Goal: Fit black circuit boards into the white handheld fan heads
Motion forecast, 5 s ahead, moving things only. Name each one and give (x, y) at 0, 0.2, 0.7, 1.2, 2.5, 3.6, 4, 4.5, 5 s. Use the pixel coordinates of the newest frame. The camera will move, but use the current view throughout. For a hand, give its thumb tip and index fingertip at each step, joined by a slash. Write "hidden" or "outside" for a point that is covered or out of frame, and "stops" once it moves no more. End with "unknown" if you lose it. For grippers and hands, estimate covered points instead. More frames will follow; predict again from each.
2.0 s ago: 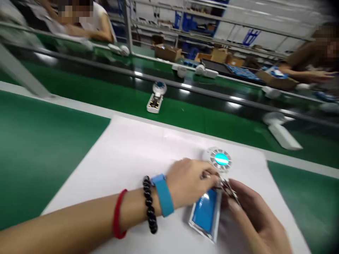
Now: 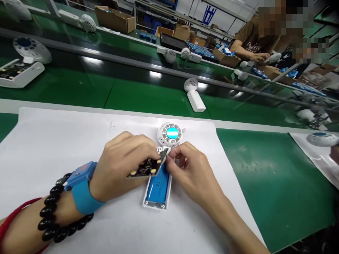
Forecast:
white handheld fan with blue battery: (163, 168) (162, 168) (162, 167) (158, 167) (192, 169) (193, 170) (192, 169) (193, 171) (192, 162)
black circuit board: (148, 166) (147, 165) (155, 177) (147, 162) (183, 177) (180, 178) (175, 178) (188, 178) (192, 172)
left hand: (158, 160)/(157, 163) (157, 161)/(157, 160) (153, 165)/(162, 171) (155, 159)/(161, 156) (164, 159)/(167, 163) (160, 157)/(166, 161) (161, 156)/(165, 160) (153, 151)/(159, 161) (156, 151)/(162, 160)
right hand: (170, 160)/(170, 163) (174, 161)/(175, 165) (173, 159)/(171, 167) (186, 166)/(175, 169) (184, 169)/(184, 179) (182, 176)/(181, 180) (176, 173)/(174, 179) (180, 185)/(178, 160) (179, 167)/(183, 161)

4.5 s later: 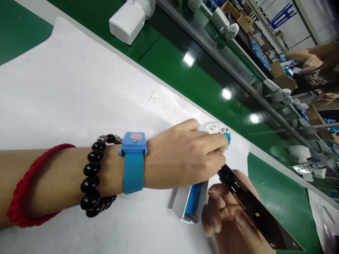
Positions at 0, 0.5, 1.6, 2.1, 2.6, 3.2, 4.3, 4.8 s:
white handheld fan with blue battery: (200, 178) (203, 165) (206, 166) (209, 146) (203, 159) (199, 155) (197, 162) (200, 177)
black circuit board: (254, 210) (246, 199) (241, 186) (226, 161) (223, 167) (218, 175) (228, 175) (236, 186)
left hand: (210, 153)/(204, 165) (207, 152)/(210, 167) (215, 147)/(217, 159) (206, 157)/(207, 151) (210, 150)/(209, 156) (208, 149)/(207, 158) (207, 148)/(207, 157) (212, 163)/(206, 165)
right hand: (238, 213)/(231, 176) (226, 184)/(228, 177) (226, 177)/(231, 169) (212, 165)/(218, 147) unknown

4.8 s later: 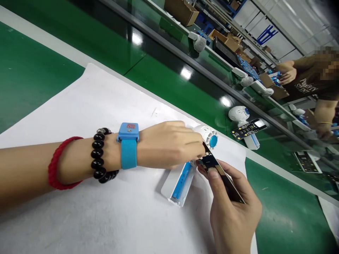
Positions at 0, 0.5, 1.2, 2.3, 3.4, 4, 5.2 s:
white handheld fan with blue battery: (189, 166) (192, 164) (189, 158) (189, 157) (188, 145) (193, 136) (190, 136)
black circuit board: (221, 174) (224, 173) (219, 164) (219, 165) (211, 157) stops
left hand: (196, 152)/(194, 157) (204, 151)/(193, 152) (197, 149)/(200, 156) (199, 147)/(195, 157) (196, 135)/(195, 144) stops
right hand: (210, 170)/(214, 163) (212, 168)/(215, 161) (208, 160)/(212, 151) (206, 164)/(212, 154) (201, 155)/(209, 145) (201, 154)/(209, 140) (201, 154)/(208, 143)

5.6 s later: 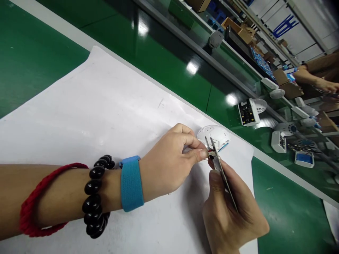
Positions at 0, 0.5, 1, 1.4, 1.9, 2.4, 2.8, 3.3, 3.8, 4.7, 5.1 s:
white handheld fan with blue battery: (202, 150) (197, 162) (194, 163) (199, 168) (202, 177) (199, 171) (199, 168) (198, 167) (198, 170) (197, 171) (199, 173)
black circuit board: (222, 175) (224, 178) (216, 168) (222, 167) (229, 179) (230, 159) (233, 155) (235, 157) (236, 161) (231, 167) (226, 166)
left hand: (205, 150)/(205, 161) (206, 152)/(207, 159) (201, 148)/(201, 152) (201, 155)/(208, 138) (206, 158)/(210, 161) (205, 150)/(202, 153) (205, 152)/(204, 156) (204, 155)/(208, 159) (202, 155)/(211, 162) (197, 160)/(208, 165) (192, 161)/(206, 167)
right hand: (211, 172)/(224, 160) (212, 176)/(225, 160) (205, 176)/(208, 160) (211, 170)/(210, 166) (213, 170)/(210, 169) (213, 166)/(205, 169) (208, 170)/(199, 177) (205, 162)/(196, 170) (203, 165)/(196, 164) (204, 168)/(193, 175) (206, 168)/(197, 171)

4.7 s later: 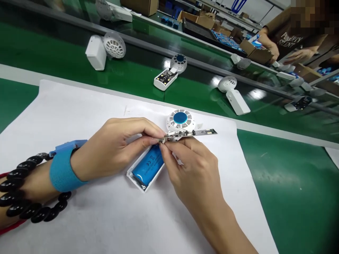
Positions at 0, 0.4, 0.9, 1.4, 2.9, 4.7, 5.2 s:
white handheld fan with blue battery: (160, 148) (162, 149) (160, 148) (160, 146) (160, 143) (169, 135) (143, 96)
black circuit board: (190, 134) (186, 135) (189, 137) (188, 129) (183, 124) (161, 163) (154, 128)
left hand: (155, 138)/(166, 139) (153, 141)/(163, 141) (154, 141)/(165, 143) (155, 141)/(167, 142) (153, 139)/(164, 140) (158, 137)/(158, 138) (130, 102)/(138, 94)
right hand: (167, 144)/(165, 154) (168, 143)/(163, 148) (170, 145)/(161, 147) (172, 142)/(167, 150) (173, 138)/(161, 144) (150, 159)/(143, 148) (143, 121)/(131, 129)

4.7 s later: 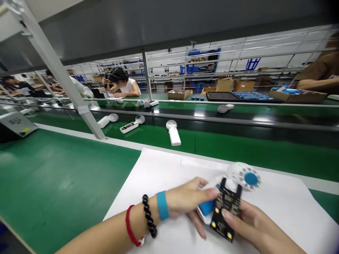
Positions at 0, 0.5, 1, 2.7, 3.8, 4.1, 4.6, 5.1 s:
white handheld fan with blue battery: (225, 189) (203, 162) (205, 163) (188, 153) (205, 173) (221, 189) (224, 191) (213, 177)
black circuit board: (226, 210) (218, 184) (217, 187) (201, 179) (208, 205) (211, 218) (215, 219) (212, 206)
left hand: (223, 190)/(213, 191) (202, 169)/(197, 158) (204, 171)/(198, 159) (182, 163)/(185, 153) (195, 206)/(202, 175) (203, 225)/(212, 183) (208, 220)/(217, 180) (202, 208)/(210, 189)
right hand: (220, 204)/(207, 198) (214, 181)/(205, 183) (213, 184)/(204, 193) (196, 178)/(202, 191) (209, 208)/(212, 186) (210, 229)/(197, 191) (212, 225)/(201, 205) (211, 213)/(197, 194)

